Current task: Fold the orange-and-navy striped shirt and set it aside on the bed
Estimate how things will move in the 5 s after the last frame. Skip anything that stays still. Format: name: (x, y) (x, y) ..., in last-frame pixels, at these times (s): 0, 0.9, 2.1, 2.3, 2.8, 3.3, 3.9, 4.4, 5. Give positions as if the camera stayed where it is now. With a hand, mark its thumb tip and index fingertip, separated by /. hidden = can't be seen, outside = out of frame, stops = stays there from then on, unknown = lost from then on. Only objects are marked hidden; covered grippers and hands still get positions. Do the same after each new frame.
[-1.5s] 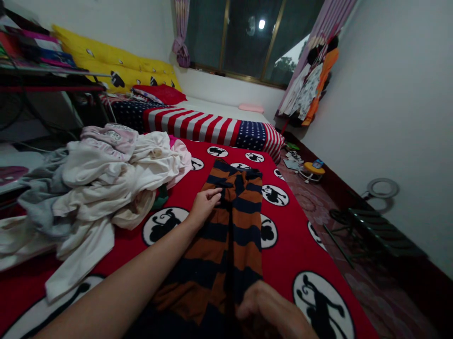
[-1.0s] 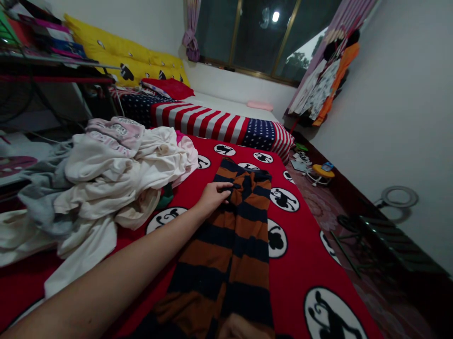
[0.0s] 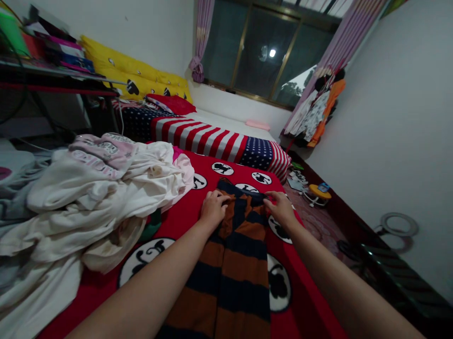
orange-and-navy striped shirt: (234, 259) (233, 267) (235, 268) (237, 265) (237, 265) (224, 295) (221, 305) (247, 242) (242, 227)
left hand: (225, 205)/(230, 200) (244, 220)/(245, 211) unknown
right hand: (265, 201)/(263, 197) (271, 235)/(270, 235) (269, 216)/(269, 220) (275, 220)/(277, 226) (274, 204)/(275, 206) (272, 293)/(263, 278) outside unknown

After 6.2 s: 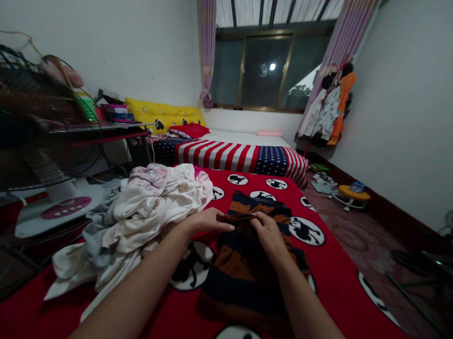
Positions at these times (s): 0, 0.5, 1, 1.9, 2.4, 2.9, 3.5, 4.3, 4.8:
orange-and-navy striped shirt: (253, 254) (252, 259) (250, 259) (260, 259) (260, 260) (255, 260) (253, 255) (253, 233) (252, 233)
left hand: (233, 228)/(234, 225) (243, 211)/(251, 209) (243, 227)/(249, 219) (270, 262)/(282, 240) (265, 217)/(262, 221) (258, 202)/(254, 203) (232, 212)/(225, 216) (244, 189)/(242, 190) (237, 229)/(230, 212)
right hand: (250, 216)/(246, 220) (245, 220)/(238, 218) (253, 219)/(253, 206) (293, 201)/(292, 202) (287, 203)/(287, 214) (261, 225)/(262, 217) (278, 227)/(280, 225) (283, 213)/(291, 204) (273, 241)/(281, 245)

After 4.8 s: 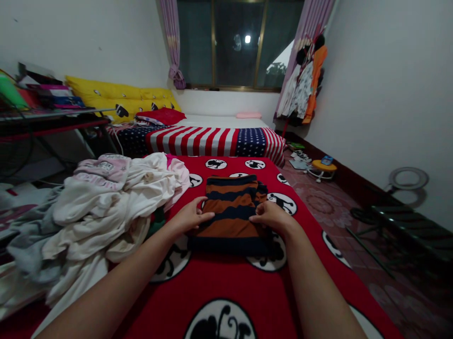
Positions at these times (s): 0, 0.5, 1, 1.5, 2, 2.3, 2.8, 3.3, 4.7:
orange-and-navy striped shirt: (231, 215) (229, 218) (227, 222) (226, 219) (231, 222) (236, 222) (233, 219) (230, 216) (241, 221)
left hand: (215, 213)/(208, 198) (205, 227)/(206, 213) (202, 254)/(208, 248) (241, 259)/(246, 242) (261, 307)/(266, 252) (237, 232)/(241, 223) (236, 239)/(239, 217) (237, 238)/(238, 214) (237, 239)/(232, 211)
right hand: (251, 219)/(259, 221) (261, 223)/(272, 227) (269, 258)/(280, 265) (252, 226)/(251, 227) (239, 200)/(240, 188) (235, 188)/(238, 188) (217, 176)/(218, 179) (214, 171)/(217, 176) (261, 183)/(264, 184)

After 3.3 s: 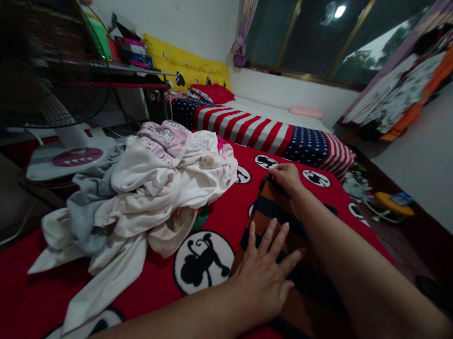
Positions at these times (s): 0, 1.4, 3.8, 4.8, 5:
orange-and-navy striped shirt: (294, 250) (300, 257) (325, 189) (356, 203) (356, 203)
left hand: (296, 285)/(306, 252) (294, 284)/(296, 243) (248, 222)/(256, 220) (253, 227)/(259, 224) (226, 181)/(234, 173)
right hand: (268, 172)/(270, 179) (326, 210)/(329, 211) (377, 197)/(377, 199) (250, 267)/(242, 256) (251, 268)/(244, 259)

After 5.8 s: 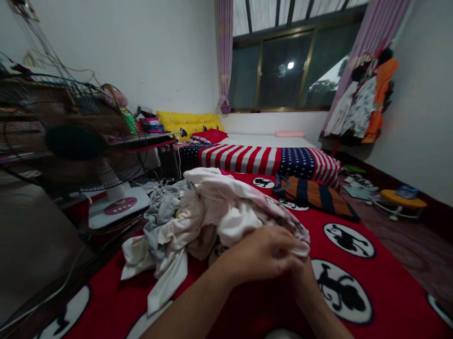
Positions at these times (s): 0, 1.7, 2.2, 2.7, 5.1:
white shirt with pink print: (244, 209) (281, 258) (302, 244) (289, 242) (286, 305)
left hand: (289, 246)/(302, 241) (286, 246)/(284, 244) unknown
right hand: (277, 245)/(279, 228) (308, 236)/(300, 219) (350, 254)/(351, 222) (312, 228)/(304, 218) (337, 240)/(344, 243)

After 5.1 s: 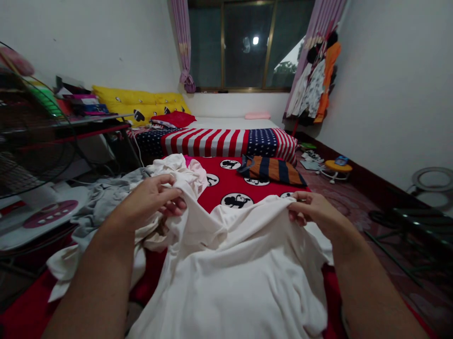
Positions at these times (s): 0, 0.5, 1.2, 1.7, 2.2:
white shirt with pink print: (237, 273) (250, 225) (249, 220) (242, 225) (252, 242)
left hand: (187, 194)/(181, 194) (217, 192)/(216, 176) (198, 244)/(201, 239) (179, 242)/(179, 237) unknown
right hand: (285, 205)/(290, 207) (289, 186)/(298, 176) (269, 237)/(266, 224) (300, 299)/(299, 295) (377, 271)/(372, 253)

